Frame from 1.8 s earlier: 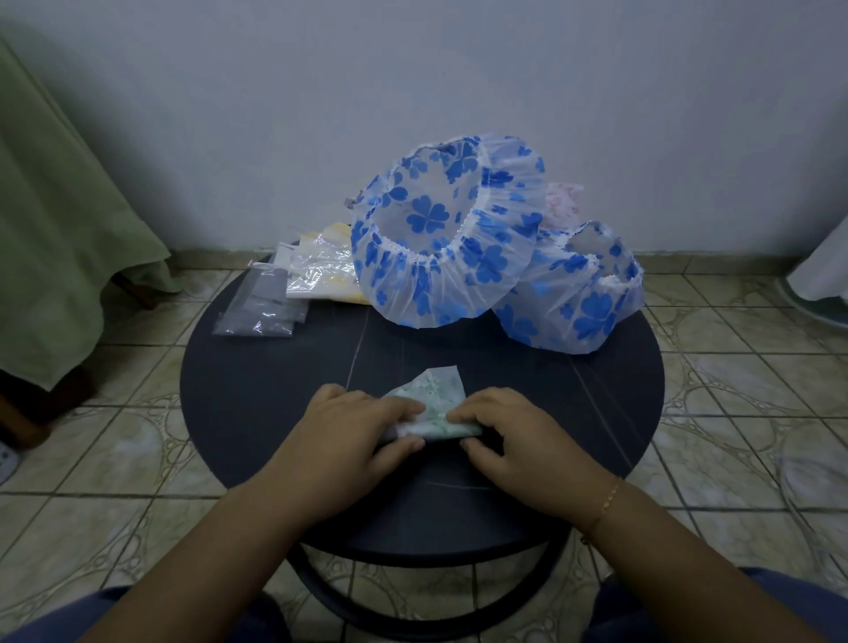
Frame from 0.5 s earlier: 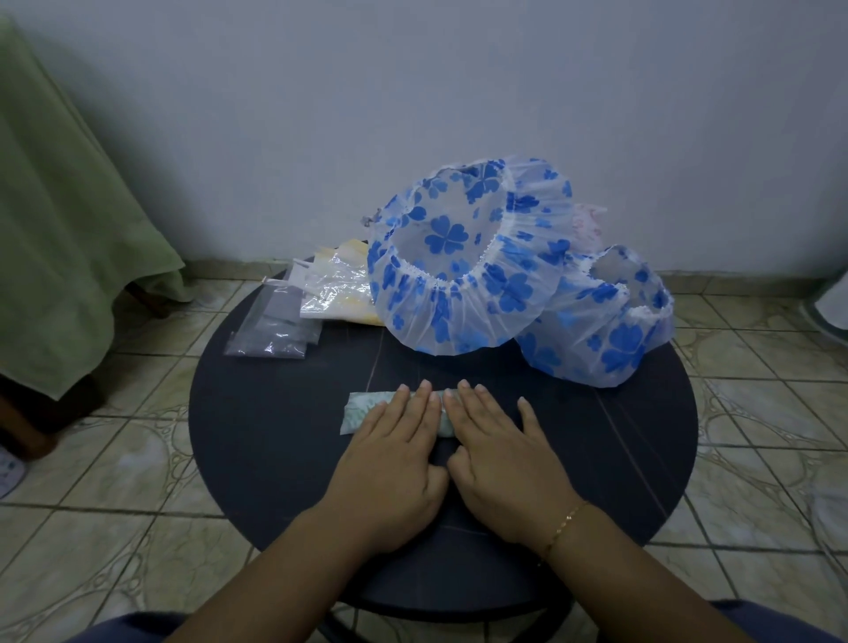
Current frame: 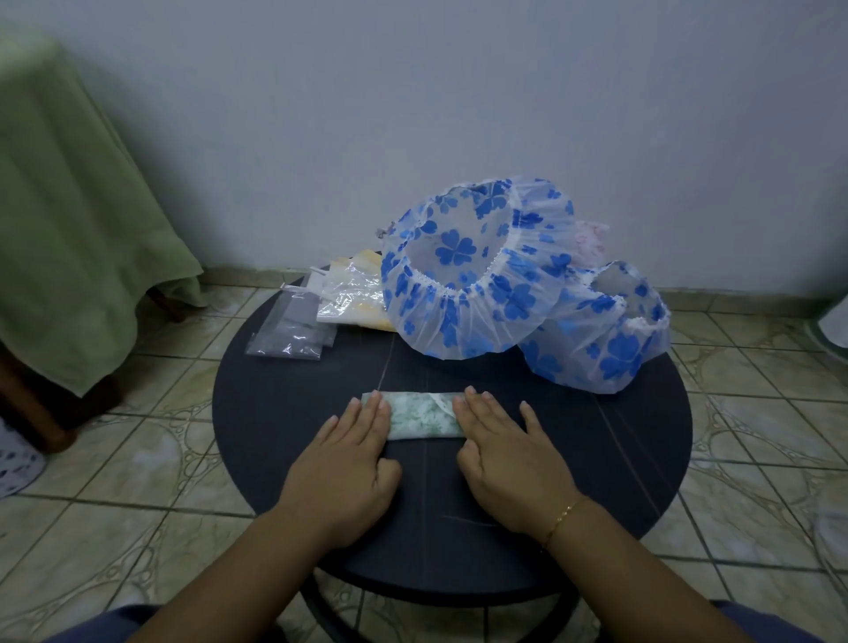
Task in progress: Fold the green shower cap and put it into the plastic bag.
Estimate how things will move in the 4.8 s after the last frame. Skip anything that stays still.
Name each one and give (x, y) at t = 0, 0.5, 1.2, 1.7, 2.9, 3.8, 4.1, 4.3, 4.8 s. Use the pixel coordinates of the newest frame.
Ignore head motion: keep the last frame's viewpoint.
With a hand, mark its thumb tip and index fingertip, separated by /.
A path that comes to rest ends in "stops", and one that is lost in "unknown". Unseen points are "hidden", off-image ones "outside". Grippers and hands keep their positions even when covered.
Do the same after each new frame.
green patterned shower cap: (423, 415) (422, 407) (426, 419) (378, 395) (296, 363) (422, 443) (477, 471) (477, 479) (448, 482)
clear plastic bag: (290, 325) (290, 325) (290, 325) (290, 325) (277, 329) (335, 425) (354, 412) (356, 405) (364, 401)
left hand: (385, 455)/(389, 379) (416, 452)/(425, 381) (422, 420)/(388, 370) (392, 409)/(371, 386) (256, 365)/(268, 359) (384, 487)/(385, 490) (402, 473)/(404, 456) (404, 482)/(395, 466) (409, 468)/(395, 400)
right hand: (463, 434)/(453, 386) (446, 429)/(430, 368) (449, 416)/(450, 394) (393, 412)/(390, 406) (319, 385)/(320, 370) (450, 446)/(432, 443) (509, 463)/(490, 452) (506, 467)/(492, 461) (473, 469)/(462, 471)

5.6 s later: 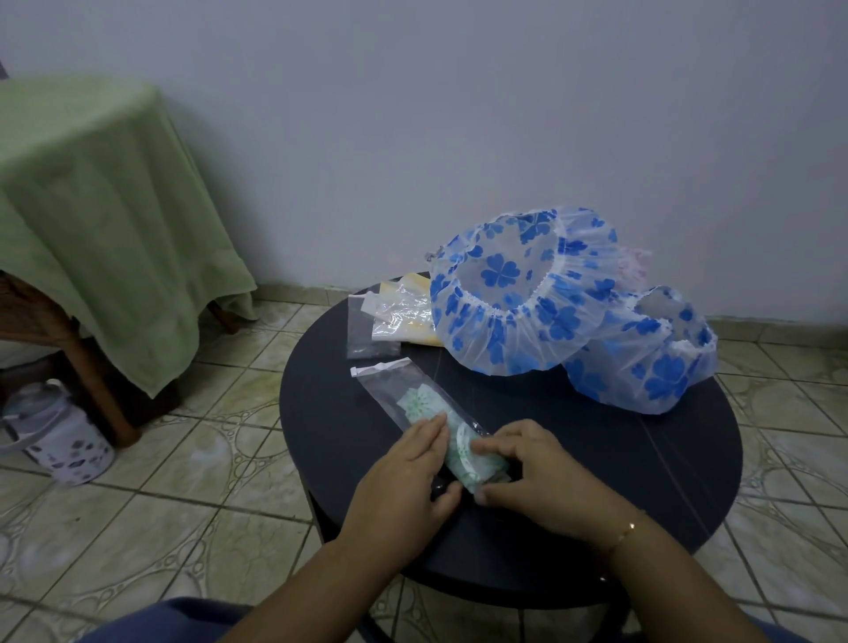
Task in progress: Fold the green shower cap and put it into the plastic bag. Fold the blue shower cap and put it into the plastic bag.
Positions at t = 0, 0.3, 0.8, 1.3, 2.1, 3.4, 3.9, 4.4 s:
green patterned shower cap: (450, 434) (427, 420) (369, 422) (312, 365) (327, 343) stops
clear plastic bag: (427, 416) (420, 413) (363, 419) (308, 364) (323, 345) stops
blue clover shower cap: (525, 290) (525, 290) (525, 290) (525, 290) (525, 290) (515, 340) (483, 446) (495, 466)
left hand: (465, 474)/(453, 404) (463, 492)/(453, 436) (429, 513)/(425, 479) (317, 388)/(325, 358) (388, 371)/(396, 327) (426, 312)/(438, 325) (345, 399)/(350, 414) (358, 439)/(357, 445)
right hand: (472, 489)/(464, 437) (464, 456)/(442, 424) (414, 456)/(403, 449) (328, 394)/(320, 377) (400, 358)/(391, 341) (588, 271)/(588, 272) (604, 447)/(605, 456) (623, 462)/(619, 461)

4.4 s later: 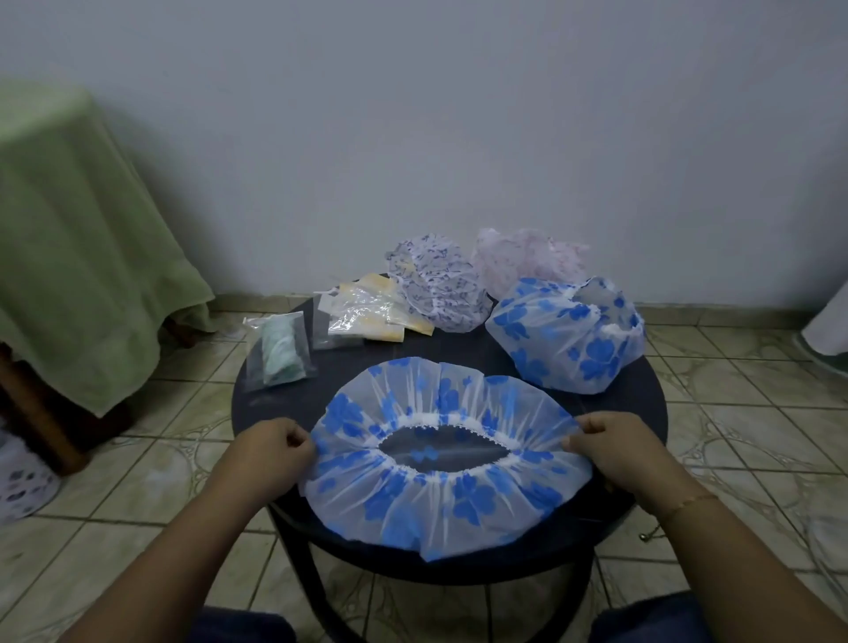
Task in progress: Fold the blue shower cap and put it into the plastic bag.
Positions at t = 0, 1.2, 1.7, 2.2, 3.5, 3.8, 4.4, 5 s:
blue clover shower cap: (445, 455) (429, 468) (436, 475) (440, 485) (433, 495) (419, 479) (440, 482) (448, 485)
left hand: (312, 441)/(311, 446) (359, 356)/(354, 383) (341, 396)/(348, 403) (378, 406)/(347, 387) (386, 369)/(361, 395) (350, 361)/(336, 395) (346, 398)/(361, 377) (357, 371)/(341, 402)
right hand: (562, 441)/(559, 440) (534, 376)/(545, 419) (539, 406)/(542, 396) (529, 449)/(526, 437) (521, 388)/(518, 408) (520, 391)/(520, 420) (527, 414)/(526, 396) (536, 407)/(538, 395)

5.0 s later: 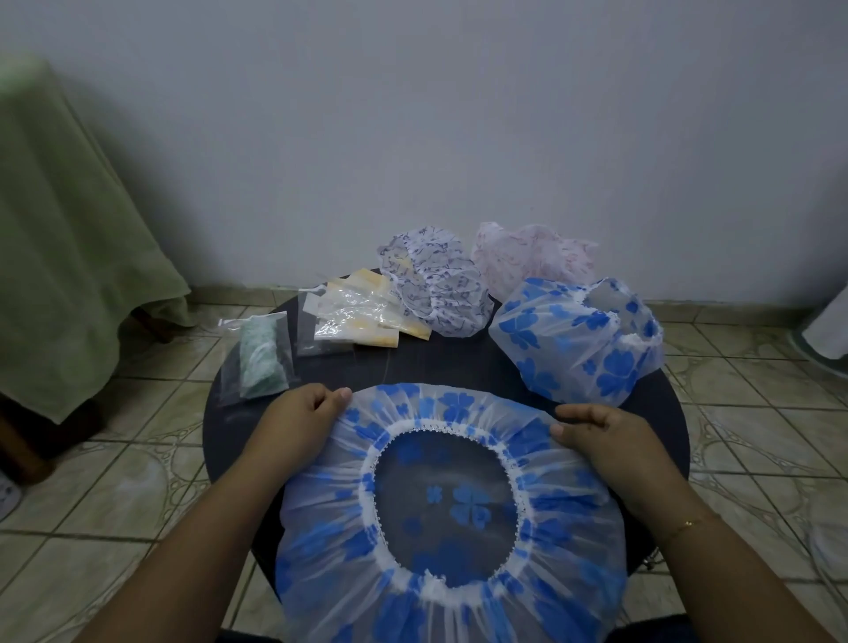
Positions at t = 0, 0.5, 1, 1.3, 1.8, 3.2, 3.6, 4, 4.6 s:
blue clover shower cap: (449, 517) (439, 509) (444, 508) (447, 512) (441, 498) (434, 435) stops
left hand: (346, 385)/(328, 421) (330, 408)/(344, 400) (343, 398)/(340, 378) (385, 469)/(379, 419) (359, 500)/(358, 435) (301, 442)/(296, 475) (302, 430)/(283, 469) (320, 412)/(310, 393) (428, 450)/(426, 390)
right hand: (548, 428)/(549, 412) (544, 435)/(557, 405) (558, 440)/(568, 438) (534, 453)/(520, 413) (548, 467)/(531, 425) (561, 441)/(571, 470) (550, 428)/(559, 456) (541, 418)/(550, 403) (449, 437)/(456, 391)

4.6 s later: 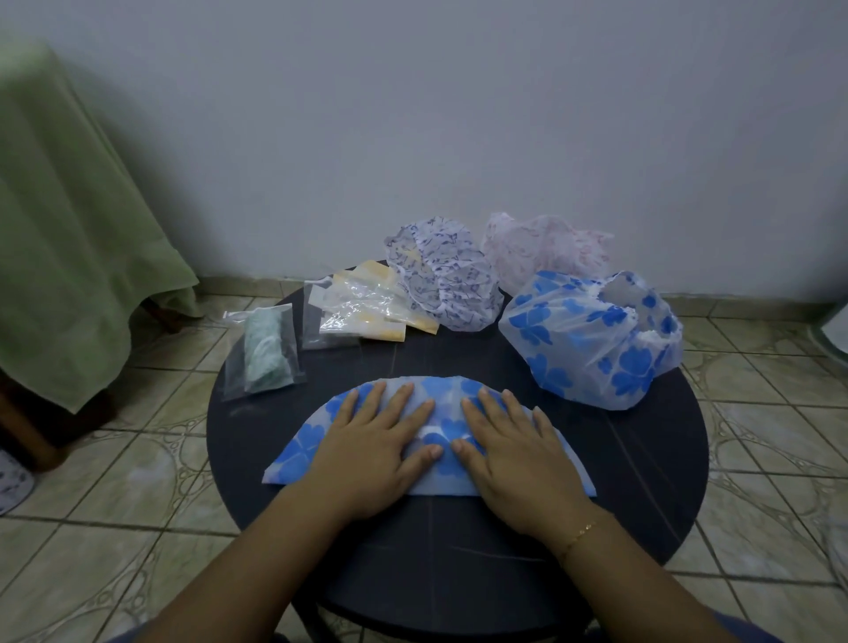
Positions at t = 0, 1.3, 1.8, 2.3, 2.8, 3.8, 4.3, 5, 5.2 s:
blue clover shower cap: (436, 436) (432, 433) (440, 435) (418, 448) (419, 472) (439, 480) (447, 470) (441, 460) (442, 460)
left hand: (434, 451)/(433, 386) (420, 423)/(426, 380) (382, 418)/(386, 380) (366, 442)/(353, 407) (387, 481)/(367, 473) outside/(456, 580) (475, 583)/(462, 573) (482, 551)/(449, 539) (484, 553)/(473, 537)
right hand: (457, 435)/(464, 387) (442, 420)/(439, 380) (496, 426)/(498, 385) (481, 447)/(490, 430) (458, 392)/(467, 370) (502, 632)/(480, 593) (506, 613)/(495, 573) (509, 553)/(516, 539) (507, 551)/(499, 538)

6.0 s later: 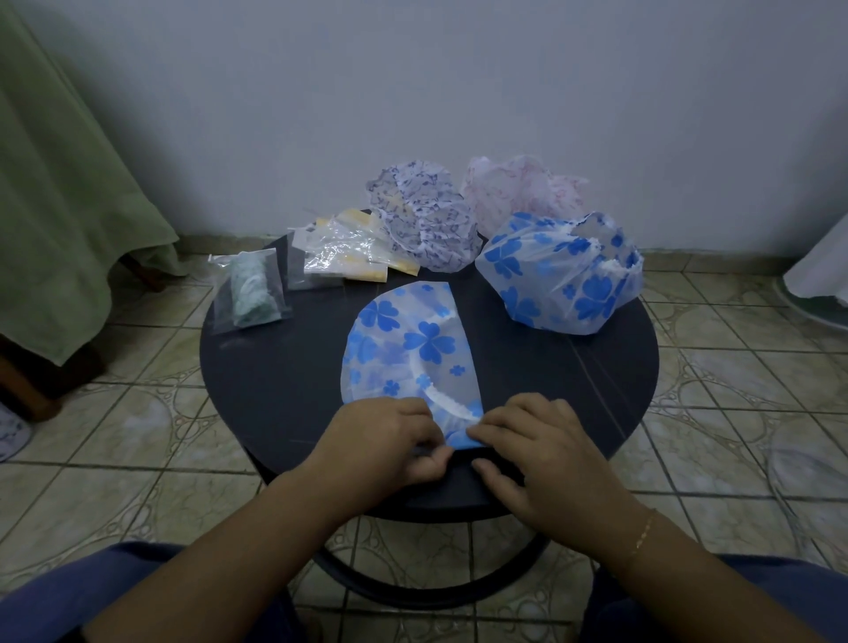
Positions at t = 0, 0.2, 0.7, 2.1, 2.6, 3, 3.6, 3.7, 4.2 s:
left hand: (452, 449)/(441, 458) (456, 453)/(440, 453) (449, 415)/(436, 428) (413, 426)/(400, 438) (405, 389)/(390, 410) (409, 390)/(412, 388) (417, 410)/(413, 408) (422, 406)/(427, 400) (415, 400)/(405, 397)
right hand: (478, 463)/(472, 439) (484, 446)/(470, 441) (488, 408)/(481, 403) (467, 436)/(447, 405) (466, 406)/(477, 379) (465, 395)/(472, 380) (461, 420)/(453, 395) (461, 412)/(448, 387) (465, 391)/(476, 393)

